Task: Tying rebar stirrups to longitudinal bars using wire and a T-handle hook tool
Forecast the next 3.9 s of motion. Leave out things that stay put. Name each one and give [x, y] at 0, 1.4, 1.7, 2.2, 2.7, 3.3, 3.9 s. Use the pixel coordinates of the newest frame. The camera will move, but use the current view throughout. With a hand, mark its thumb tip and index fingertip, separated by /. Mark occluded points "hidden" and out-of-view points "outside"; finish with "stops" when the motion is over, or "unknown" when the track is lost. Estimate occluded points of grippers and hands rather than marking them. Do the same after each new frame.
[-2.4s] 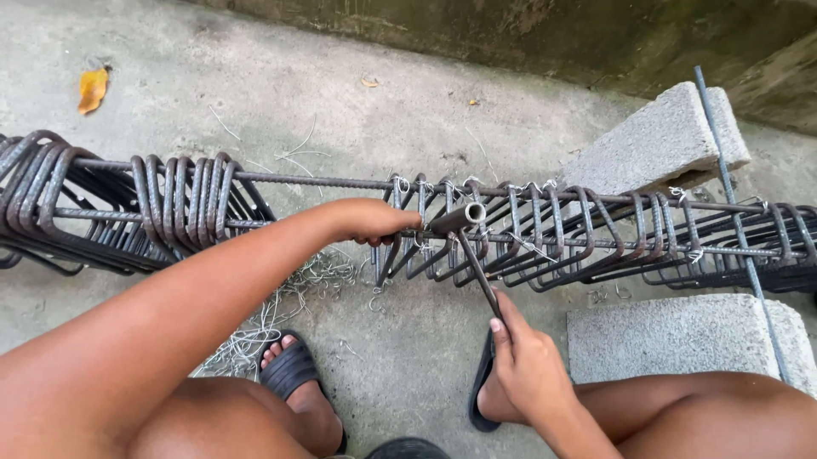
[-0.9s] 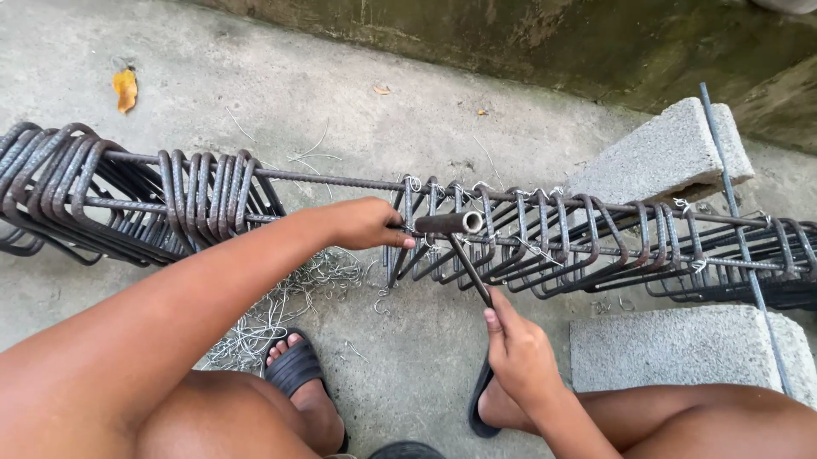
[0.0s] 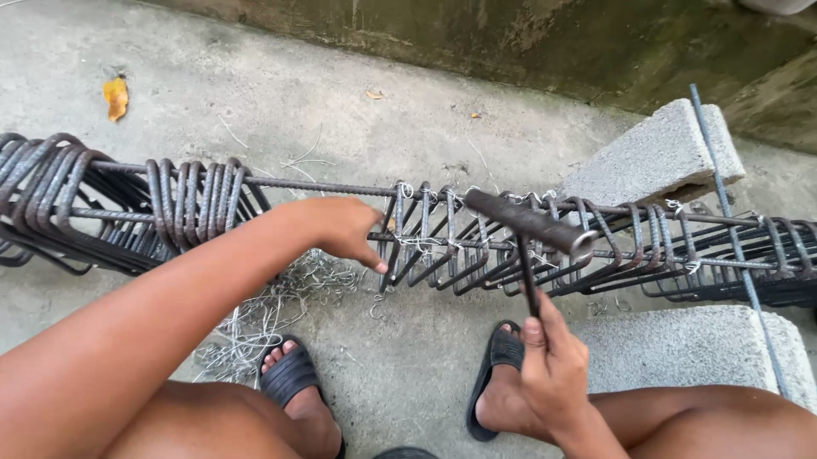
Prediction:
steel T-handle hook tool: [523, 242] [588, 215] [650, 154] [579, 126] [597, 136] [622, 142] [618, 140]
left hand: [382, 273]/[373, 226] [368, 229]/[373, 217] [398, 223]/[411, 221] [464, 269]/[487, 272] [472, 255]/[491, 276] [467, 273]/[496, 289] [486, 261]/[478, 297]
right hand: [525, 322]/[527, 289] [570, 314]/[556, 303] [623, 231]/[627, 248] [582, 186]/[590, 209] [601, 198]/[606, 222] [620, 207]/[617, 223] [619, 207]/[615, 226]

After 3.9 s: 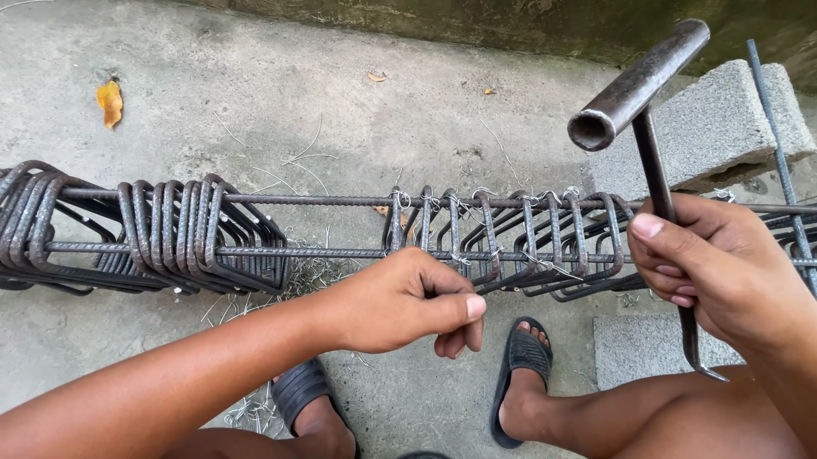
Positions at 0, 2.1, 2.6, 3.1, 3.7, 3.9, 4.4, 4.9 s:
steel T-handle hook tool: [646, 143] hidden hidden [670, 258] [597, 181] [624, 179] [622, 173] [625, 229]
bent piece of silver tie wire: hidden [352, 374] [361, 379] [376, 367] [528, 199] [557, 189] [555, 167] [549, 262]
left hand: [477, 307]/[469, 349] [346, 376]/[332, 369] [352, 375]/[342, 375] [377, 362]/[367, 355] [512, 212]/[501, 206] [537, 203]/[538, 175] [540, 166]/[554, 166] [519, 256]/[540, 256]

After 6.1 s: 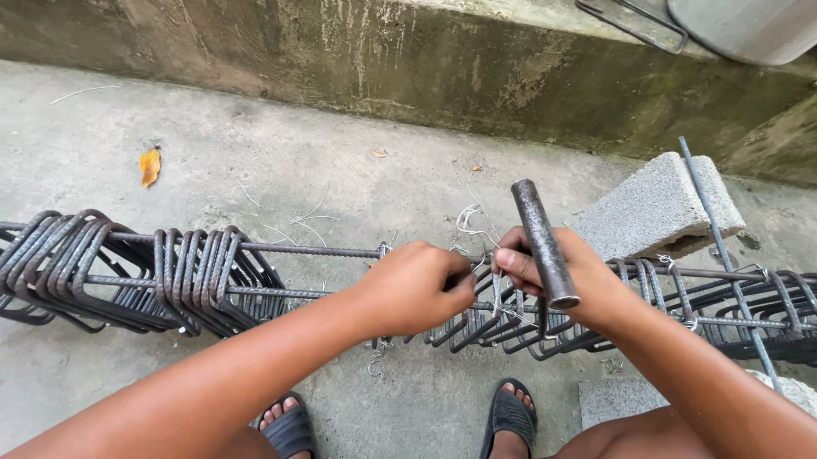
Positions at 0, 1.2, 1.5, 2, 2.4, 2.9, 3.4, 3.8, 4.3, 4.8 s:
steel T-handle hook tool: [545, 252] [560, 244] [549, 253] [536, 260] [539, 260] [543, 257] [526, 252] [530, 260] [520, 262] [520, 261]
bent piece of silver tie wire: [475, 229] [526, 222] [508, 227] [497, 231] [480, 230] [479, 230] [475, 235] [481, 239] [487, 251] [485, 254]
left hand: [471, 285]/[449, 301] [514, 277]/[516, 307] [513, 289]/[511, 314] [502, 290]/[479, 322] [492, 287]/[467, 294] [496, 262]/[484, 230] [478, 255]/[487, 237] [469, 256]/[490, 233] [472, 266]/[485, 238] [472, 274]/[487, 247]
right hand: [497, 250]/[499, 270] [508, 234]/[500, 229] [494, 252]/[488, 239] [485, 251]/[479, 248] [479, 250]/[476, 244] [483, 256]/[479, 240] [488, 275]/[490, 241] [483, 277]/[487, 265] [485, 279]/[490, 273] [486, 270]/[487, 254]

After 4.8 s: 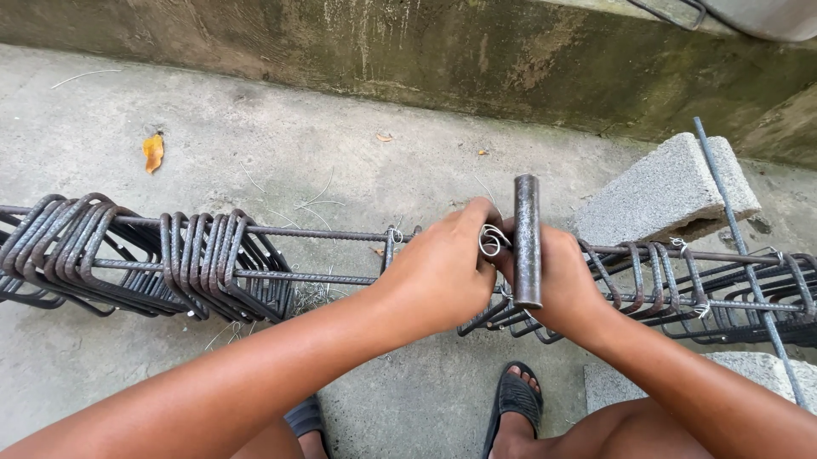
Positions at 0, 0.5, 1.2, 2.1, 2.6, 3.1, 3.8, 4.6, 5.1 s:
steel T-handle hook tool: [527, 247] [530, 253] [570, 257] [576, 337] [580, 254] [578, 309] [585, 370] [570, 346] [566, 334]
bent piece of silver tie wire: [492, 240] [482, 236] [541, 308] [523, 327] [504, 246] hidden hidden hidden hidden
left hand: [479, 260]/[494, 232] [454, 246]/[478, 213] [493, 265]/[478, 273] [509, 326]/[478, 339] [493, 249]/[483, 262] [424, 256]/[398, 267] [443, 337]/[423, 332] [469, 333]/[505, 294] [472, 325]/[507, 304]
right hand: [493, 257]/[493, 241] [488, 274]/[485, 261] [524, 287]/[526, 291] [555, 364]/[564, 350] [532, 252]/[518, 275] [536, 318]/[572, 318] [574, 360]/[576, 354] [548, 349]/[574, 339] [548, 343]/[570, 334]

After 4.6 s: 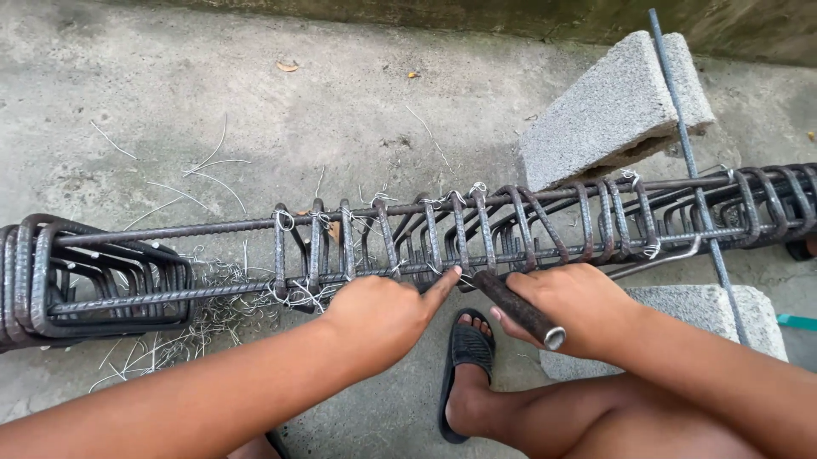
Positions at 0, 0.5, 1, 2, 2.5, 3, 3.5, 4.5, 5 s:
steel T-handle hook tool: [523, 310] [518, 300] [546, 286] [501, 323] [510, 300] [515, 274] [501, 295] [519, 272] [483, 250]
left hand: [414, 315]/[451, 263] [418, 301]/[454, 271] [418, 297]/[451, 271] [419, 298]/[449, 277] [424, 290]/[442, 274] [424, 289]/[443, 276] [418, 291]/[445, 273] [344, 272]/[371, 275] [219, 282]/[239, 276]
right hand: [501, 317]/[527, 301] [500, 314]/[522, 299] [518, 290]/[533, 301] [527, 341]/[501, 308] [486, 320]/[509, 323] [490, 288]/[501, 311] [479, 305]/[481, 320] [505, 300]/[501, 303] [468, 272]/[483, 284]

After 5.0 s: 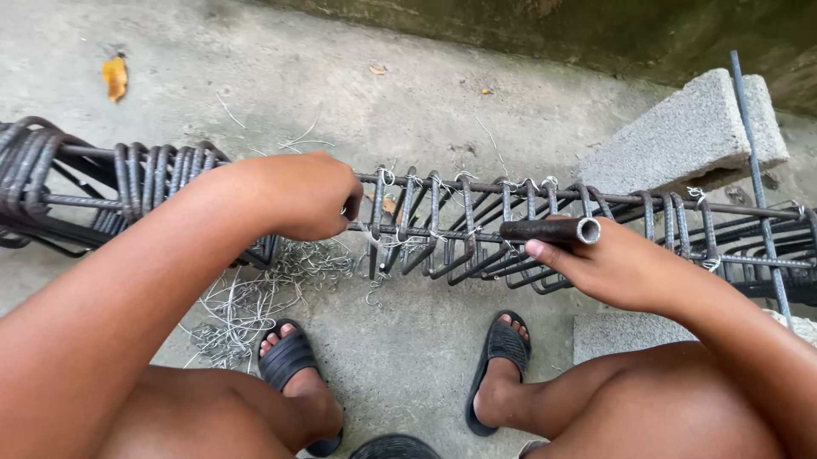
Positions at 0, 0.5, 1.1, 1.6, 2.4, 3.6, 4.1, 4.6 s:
steel T-handle hook tool: [551, 233] [574, 157] [541, 160] [546, 230] [505, 201] [527, 163] stops
bent piece of silver tie wire: hidden [409, 142] [463, 177] [489, 240] [439, 168] hidden [499, 224] [520, 199]
left hand: [328, 219]/[339, 221] [380, 165]/[392, 142] [443, 193]/[445, 176] [482, 255]/[435, 273] [412, 185]/[382, 206] [425, 313]/[419, 318] [488, 183]/[493, 212] [510, 182]/[515, 191]
right hand: [536, 250]/[546, 267] [541, 168]/[540, 205] [500, 174]/[512, 203] [505, 244]/[515, 264] [520, 206]/[509, 187] [492, 282]/[500, 282] [535, 208]/[522, 205] [522, 227]/[528, 180]

